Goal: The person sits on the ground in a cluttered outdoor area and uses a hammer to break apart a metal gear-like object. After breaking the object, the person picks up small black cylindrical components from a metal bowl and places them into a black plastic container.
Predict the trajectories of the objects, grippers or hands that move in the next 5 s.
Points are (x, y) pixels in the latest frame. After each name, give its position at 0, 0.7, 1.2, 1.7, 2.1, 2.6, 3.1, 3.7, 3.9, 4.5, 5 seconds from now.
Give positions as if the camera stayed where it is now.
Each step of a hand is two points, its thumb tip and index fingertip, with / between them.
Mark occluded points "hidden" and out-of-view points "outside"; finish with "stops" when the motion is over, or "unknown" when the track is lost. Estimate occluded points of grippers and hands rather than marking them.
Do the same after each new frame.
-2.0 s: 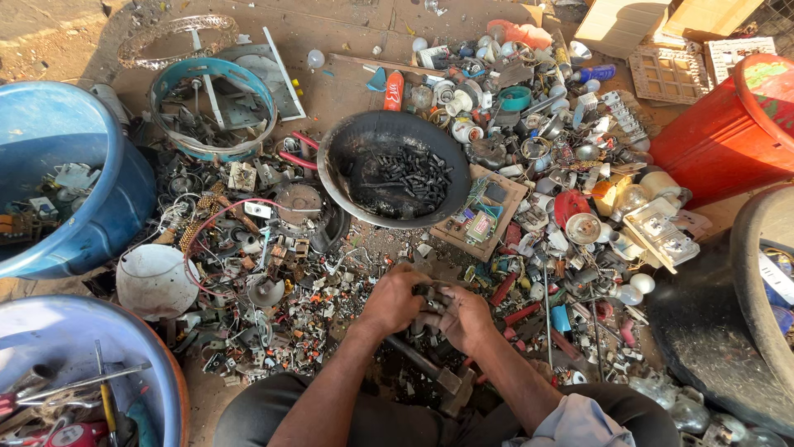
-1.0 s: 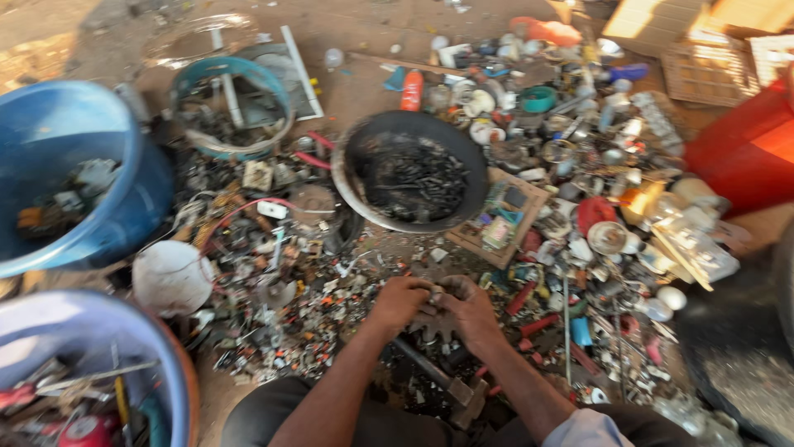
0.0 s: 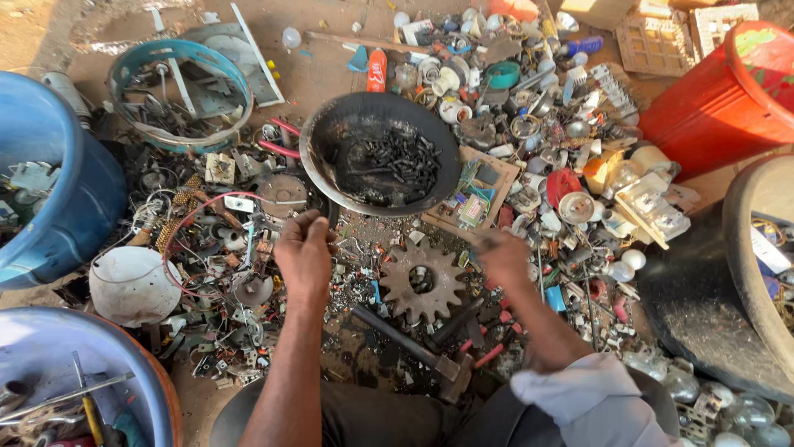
blackened metal bowl of black parts: (380, 154) (380, 154) (381, 151) (381, 163) (404, 188) (403, 180) (392, 161) (391, 161) (397, 165) stops
left hand: (320, 224)/(321, 218) (362, 235)/(356, 230) (369, 232)/(361, 226) (371, 226)/(365, 219) (354, 232)/(331, 235) (348, 233)/(348, 232) (364, 224)/(354, 222) (377, 224)/(372, 222) (417, 237)/(412, 218) (457, 321)/(462, 309) (454, 302)/(456, 290)
right hand: (476, 250)/(475, 235) (509, 249)/(514, 246) (435, 205)/(443, 201) (424, 207)/(422, 210) (441, 234)/(444, 231) (429, 241)/(434, 254) (432, 170)/(436, 167) (441, 169)/(443, 158) (452, 227)/(453, 203) (468, 316)/(462, 298) (467, 308)/(463, 291)

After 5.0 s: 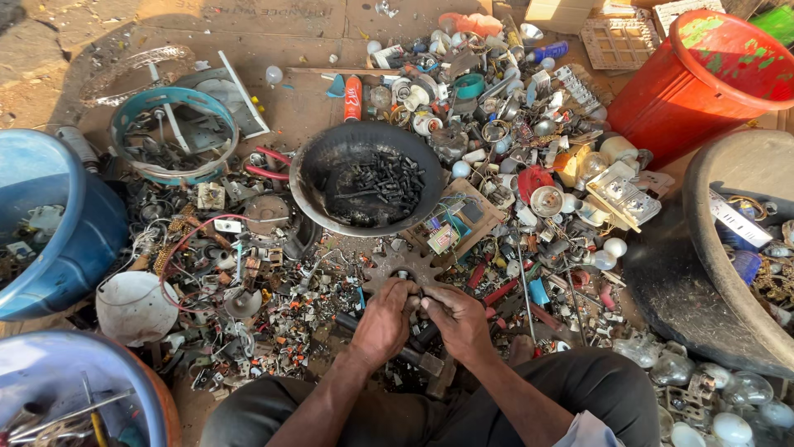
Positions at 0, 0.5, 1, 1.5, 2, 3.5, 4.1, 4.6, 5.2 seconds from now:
metal-handled hammer: (409, 355) (409, 355) (409, 355) (409, 355) (409, 355) (409, 355) (409, 355) (394, 348) (446, 388)
flat metal chisel: hidden hidden hidden (481, 292) (391, 283) (382, 277) (384, 278) stops
small dark cylindrical component: (416, 297) (385, 293) (381, 292) (391, 296) hidden (390, 289) hidden hidden hidden
left hand: (413, 297)/(415, 286) (391, 290)/(391, 285) (374, 300)/(375, 290) (390, 301)/(391, 298) (392, 283)/(395, 274) (388, 290)/(396, 267) (382, 273)/(393, 303) (378, 277)/(395, 288) (383, 285)/(394, 257)
right hand: (426, 302)/(423, 288) (430, 289)/(429, 273) (455, 330)/(462, 322) (482, 313)/(493, 318) (416, 298)/(410, 307) (422, 287)/(422, 281) (425, 355)/(442, 348) (405, 358)/(406, 348) (459, 400)/(438, 379)

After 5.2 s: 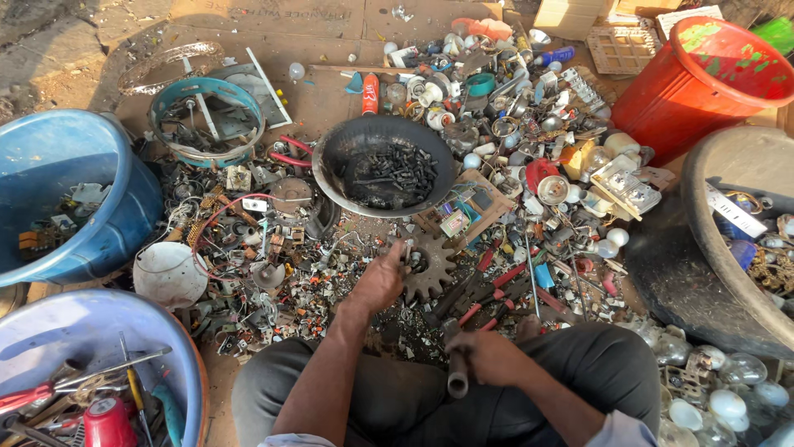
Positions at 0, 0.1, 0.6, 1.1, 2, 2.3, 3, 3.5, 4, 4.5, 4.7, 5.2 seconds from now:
metal-handled hammer: (457, 359) (451, 350) (451, 365) (490, 339) (471, 301) (473, 299) (469, 301) (467, 300) (464, 301) (461, 281) (452, 272) (460, 268)
flat metal chisel: (407, 252) (406, 252) (405, 249) (404, 249) (376, 241) (375, 241) (379, 250) (377, 253) (398, 265) (393, 264) hidden hidden
left hand: (402, 255)/(412, 233) (400, 261)/(407, 237) (396, 240)/(408, 283) (395, 261)/(400, 257) (387, 257)/(383, 254) (389, 257)/(382, 254) (389, 258)/(384, 253) (389, 258)/(383, 261) (399, 268)/(391, 268) stops
right hand: (469, 367)/(449, 348) (450, 356)/(441, 351) (441, 357)/(440, 334) (489, 341)/(483, 321) (451, 312)/(455, 302) (457, 309)/(459, 297) (454, 309)/(456, 290) (453, 309)/(452, 296) (451, 312)/(450, 297) (449, 294)/(459, 281) (441, 287)/(450, 271) (448, 282)/(458, 270)

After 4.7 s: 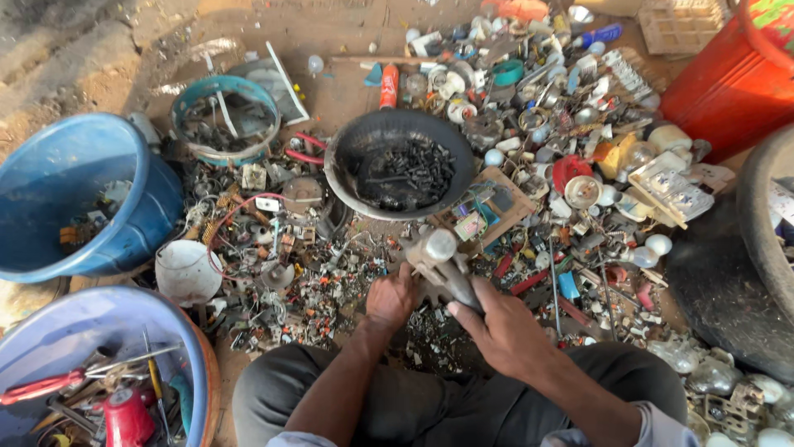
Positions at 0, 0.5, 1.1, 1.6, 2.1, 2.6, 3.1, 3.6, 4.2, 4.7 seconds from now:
metal-handled hammer: (465, 293) (473, 290) (462, 285) (458, 280) (470, 281) (476, 281) (480, 271) (468, 275) stops
left hand: (416, 277)/(408, 273) (415, 277)/(408, 277) (417, 276)/(406, 270) (417, 271)/(407, 266) (412, 272)/(404, 262) (413, 273)/(412, 254) (412, 266)/(408, 291) (414, 270)/(411, 285) (415, 274)/(408, 258) (412, 274)/(405, 274)
right hand: (453, 309)/(465, 290) (459, 305)/(472, 290) (453, 298)/(469, 281) (451, 296)/(467, 285) (462, 298)/(478, 295) (467, 301)/(478, 275) (465, 285)/(477, 270) (451, 285)/(452, 254) (448, 289)/(456, 281) (451, 291)/(466, 286)

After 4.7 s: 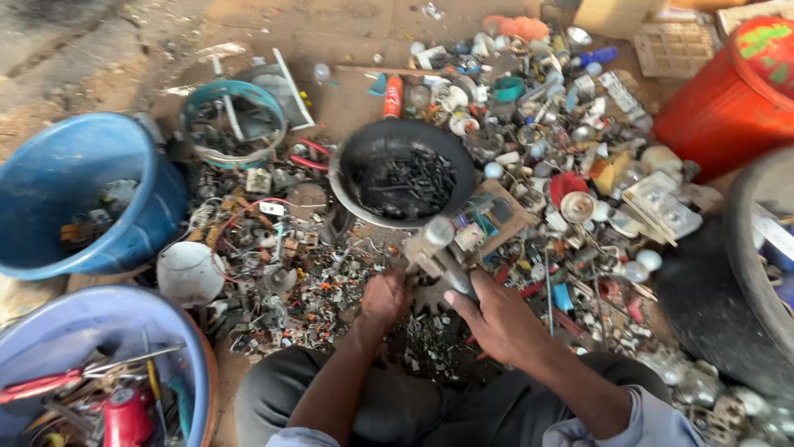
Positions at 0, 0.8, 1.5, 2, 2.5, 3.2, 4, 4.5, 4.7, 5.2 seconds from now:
metal-handled hammer: (462, 283) (497, 338) (439, 381) (439, 381) (439, 381) (439, 381) (439, 381) (439, 381) (445, 389) (467, 326)
flat metal chisel: hidden (378, 257) (368, 261) (385, 247) (406, 256) (427, 295) (393, 292) (392, 272) stops
left hand: (410, 280)/(403, 280) (400, 267)/(402, 273) (386, 274)/(392, 259) (393, 270)/(393, 263) (399, 278)/(400, 280) (429, 323)/(432, 313) (419, 304)/(418, 293) (412, 295)/(412, 288) stops
right hand: (450, 299)/(464, 294) (478, 344)/(482, 345) (455, 367)/(471, 372) (484, 285)/(481, 278) (491, 265)/(493, 263) (440, 322)/(436, 312) outside (479, 393)/(483, 377) (421, 379)/(433, 368) (453, 339)/(470, 301)

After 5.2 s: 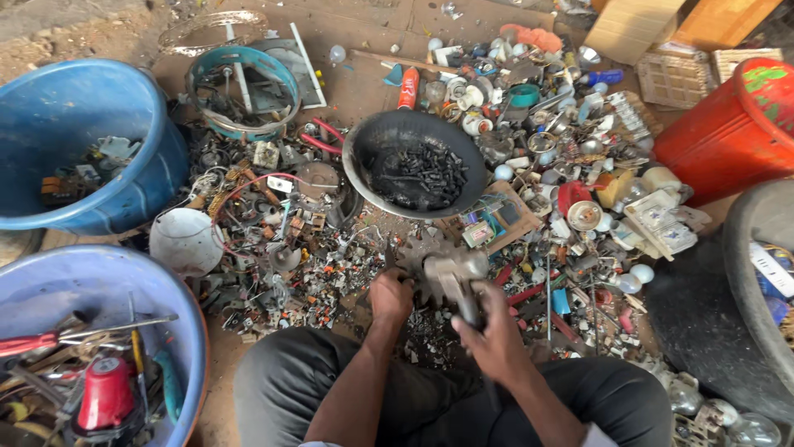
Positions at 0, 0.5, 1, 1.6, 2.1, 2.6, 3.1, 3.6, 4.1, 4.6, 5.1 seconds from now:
metal-handled hammer: (470, 312) (446, 305) (447, 305) (470, 321) (458, 312) stops
flat metal chisel: (390, 258) (388, 261) (388, 263) (382, 259) (409, 276) (401, 255) (354, 237) hidden hidden hidden hidden
left hand: (410, 281)/(405, 275) (401, 284)/(404, 280) (404, 283)/(404, 276) (403, 272)/(400, 268) (447, 294)/(444, 281) (422, 282)/(412, 275) (377, 264)/(377, 257) (414, 228)/(412, 223) (387, 161)/(383, 164) (387, 208)/(394, 211) (449, 306)/(448, 295)
right hand: (457, 323)/(474, 288) (436, 307)/(445, 286) (437, 308)/(441, 291) (458, 307)/(472, 289) (478, 291)/(458, 291) outside/(739, 437) (562, 353)/(575, 331) (476, 274)/(479, 275) (467, 275)/(478, 267) (465, 260)/(462, 252) (480, 285)/(467, 277)

